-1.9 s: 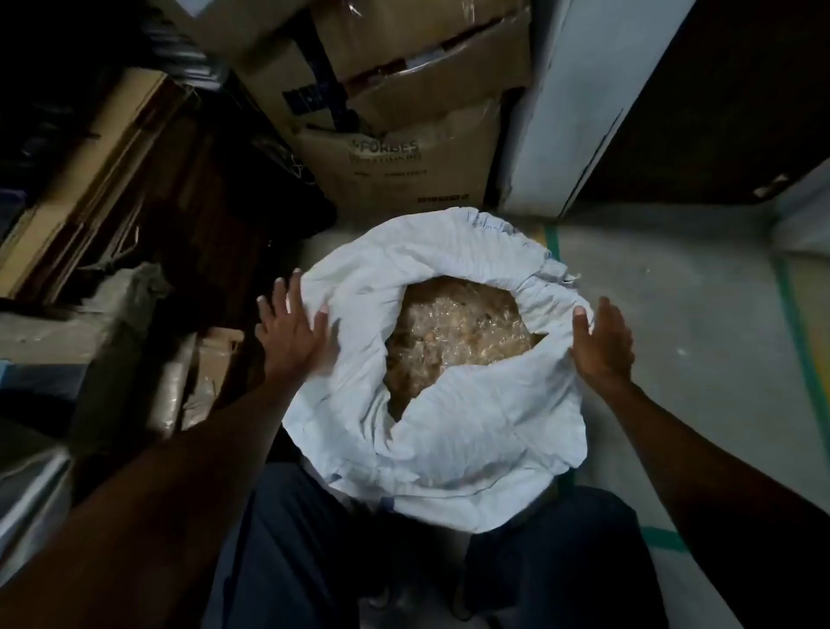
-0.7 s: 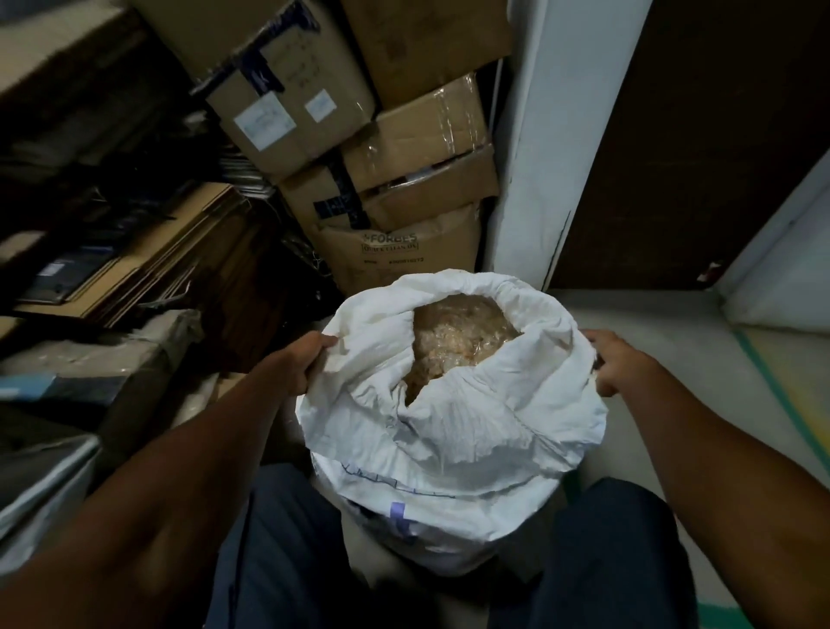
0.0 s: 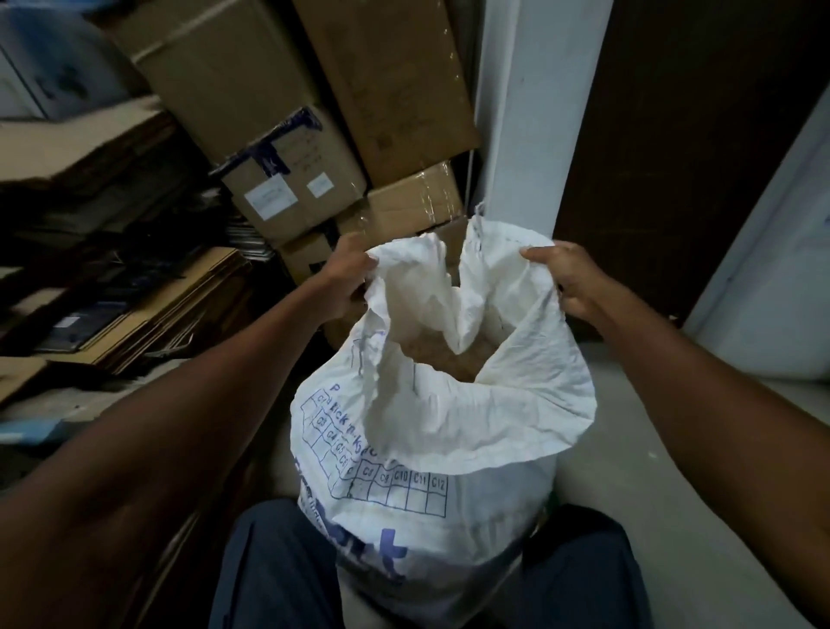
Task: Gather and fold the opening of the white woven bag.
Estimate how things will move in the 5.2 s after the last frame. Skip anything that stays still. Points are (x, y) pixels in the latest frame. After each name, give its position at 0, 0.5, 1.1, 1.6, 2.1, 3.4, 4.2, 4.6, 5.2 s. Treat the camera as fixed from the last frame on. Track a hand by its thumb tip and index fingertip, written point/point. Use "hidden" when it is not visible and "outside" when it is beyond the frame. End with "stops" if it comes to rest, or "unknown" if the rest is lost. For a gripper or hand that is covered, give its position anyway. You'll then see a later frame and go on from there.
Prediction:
white woven sack with blue print: (436, 428) (420, 441) (419, 447) (421, 443) (421, 444) (421, 448) (422, 451) (423, 453) (426, 461)
left hand: (372, 268)/(383, 258) (427, 245)/(432, 276) (407, 274)/(416, 275) (406, 284)/(419, 293) (435, 288)/(424, 292) (440, 274)/(425, 289) (465, 313)/(442, 288) (452, 296)/(436, 287) (431, 312)/(447, 301)
right hand: (518, 256)/(515, 254) (429, 290)/(418, 278) (421, 336)/(443, 268) (459, 292)/(458, 287) (439, 300)/(451, 271) (426, 337)/(475, 261) (446, 268)/(467, 248) (459, 297)/(465, 239) (428, 331)/(461, 295)

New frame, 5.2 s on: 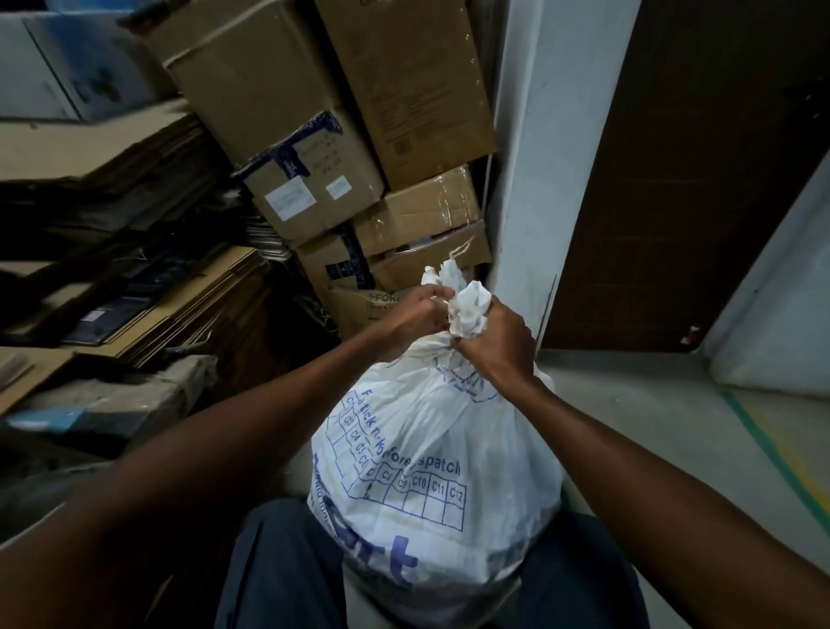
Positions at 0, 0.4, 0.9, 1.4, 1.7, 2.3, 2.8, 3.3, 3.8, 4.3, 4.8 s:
white woven sack with blue print: (436, 467) (436, 468) (438, 461) (436, 464) (437, 461) (439, 461) (440, 458) (439, 456) (441, 442) stops
left hand: (445, 317)/(462, 307) (420, 329)/(444, 300) (419, 325)/(447, 311) (436, 329)/(445, 323) (443, 337)/(440, 339) (425, 371)/(450, 317) (444, 333)/(440, 334) (451, 339)/(460, 330) (418, 370)/(480, 306) (437, 313)/(453, 309) (452, 320)/(447, 319)
right hand: (442, 336)/(476, 301) (454, 359)/(467, 332) (462, 369)/(471, 351) (439, 355)/(470, 313) (446, 347)/(464, 332) (457, 369)/(472, 354) (461, 344)/(478, 339) (457, 351)/(475, 342) (466, 359)/(478, 354) (477, 361)/(485, 352) (452, 336)/(482, 298)

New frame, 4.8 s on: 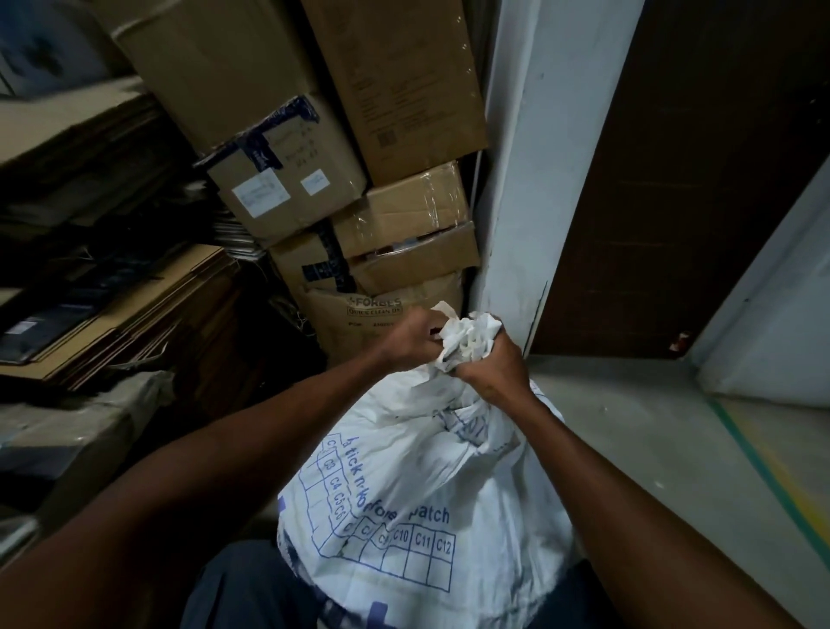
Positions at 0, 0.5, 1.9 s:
white woven sack with blue print: (425, 493) (426, 493) (418, 428)
left hand: (440, 346)/(435, 347) (428, 394)/(446, 340) (447, 331)/(438, 256)
right hand: (440, 367)/(475, 320) (460, 375)/(477, 345) (432, 316)/(437, 306)

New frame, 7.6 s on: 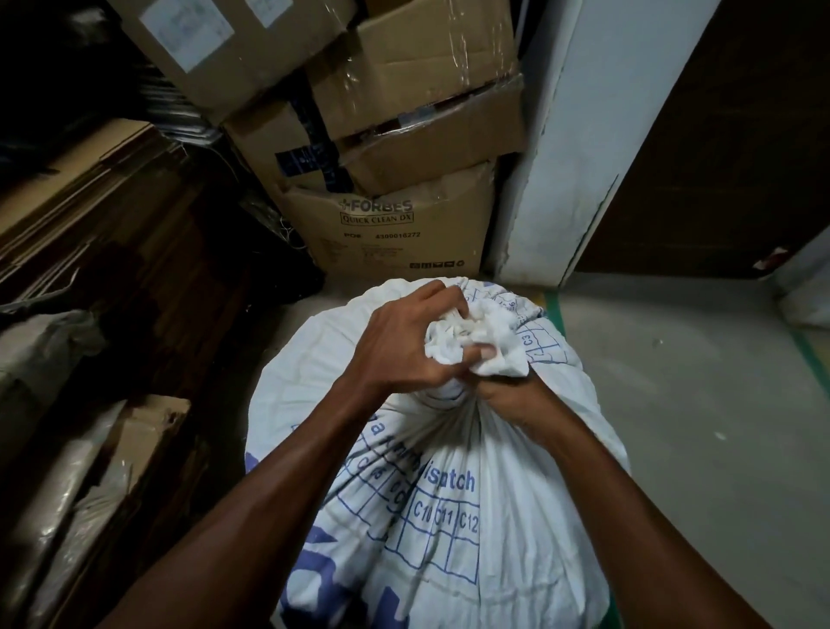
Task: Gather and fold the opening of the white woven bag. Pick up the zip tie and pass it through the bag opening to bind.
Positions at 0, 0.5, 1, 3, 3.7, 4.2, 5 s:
white woven sack with blue print: (436, 457) (439, 464) (436, 467) hidden (441, 494) (445, 494) (446, 477)
white zip tie with tag: hidden hidden hidden hidden (287, 348) (362, 354) hidden
left hand: (488, 351)/(464, 321) (508, 336)/(455, 320) (460, 299)/(442, 289) unknown

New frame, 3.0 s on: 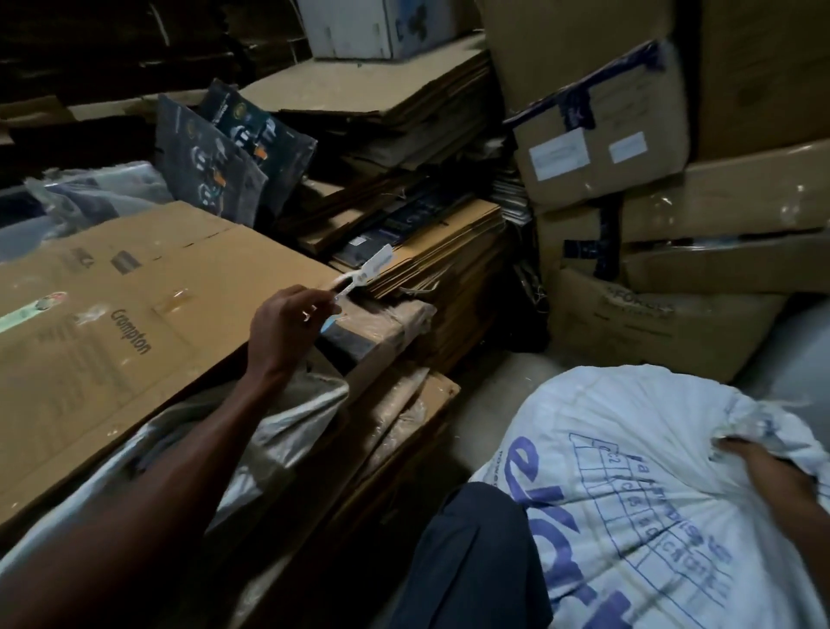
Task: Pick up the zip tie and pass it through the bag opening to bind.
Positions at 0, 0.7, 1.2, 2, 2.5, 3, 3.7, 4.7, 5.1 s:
white woven sack with blue print: hidden (693, 543) (707, 539) (704, 532) (704, 527) (712, 514) (711, 517) (682, 531) (686, 524)
white zip tie with tag: hidden (618, 373) (647, 405) hidden hidden hidden hidden (728, 463) (730, 454)

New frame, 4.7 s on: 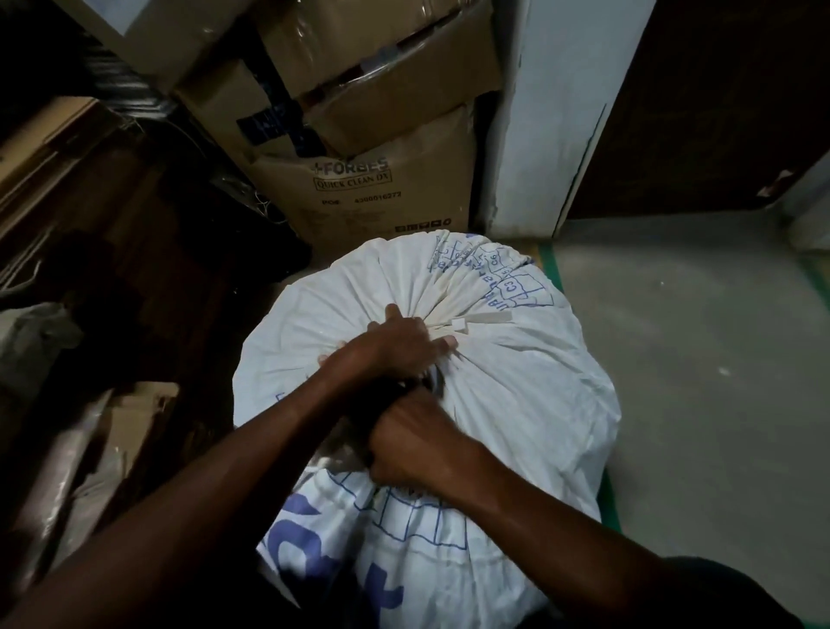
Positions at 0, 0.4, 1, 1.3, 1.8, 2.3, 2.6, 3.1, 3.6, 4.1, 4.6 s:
white zip tie with tag: (444, 327) (432, 325) (428, 322) (442, 349) (449, 336) (445, 330) (437, 326) stops
left hand: (452, 335)/(417, 330) (437, 330)/(424, 331) (424, 313)/(428, 304) (439, 318)/(436, 318) (424, 313)/(427, 321) (426, 313)/(433, 304) (408, 300)/(413, 300) (411, 304)/(414, 289) (415, 309)/(421, 292) (420, 308)/(423, 292) (407, 300)/(411, 291)

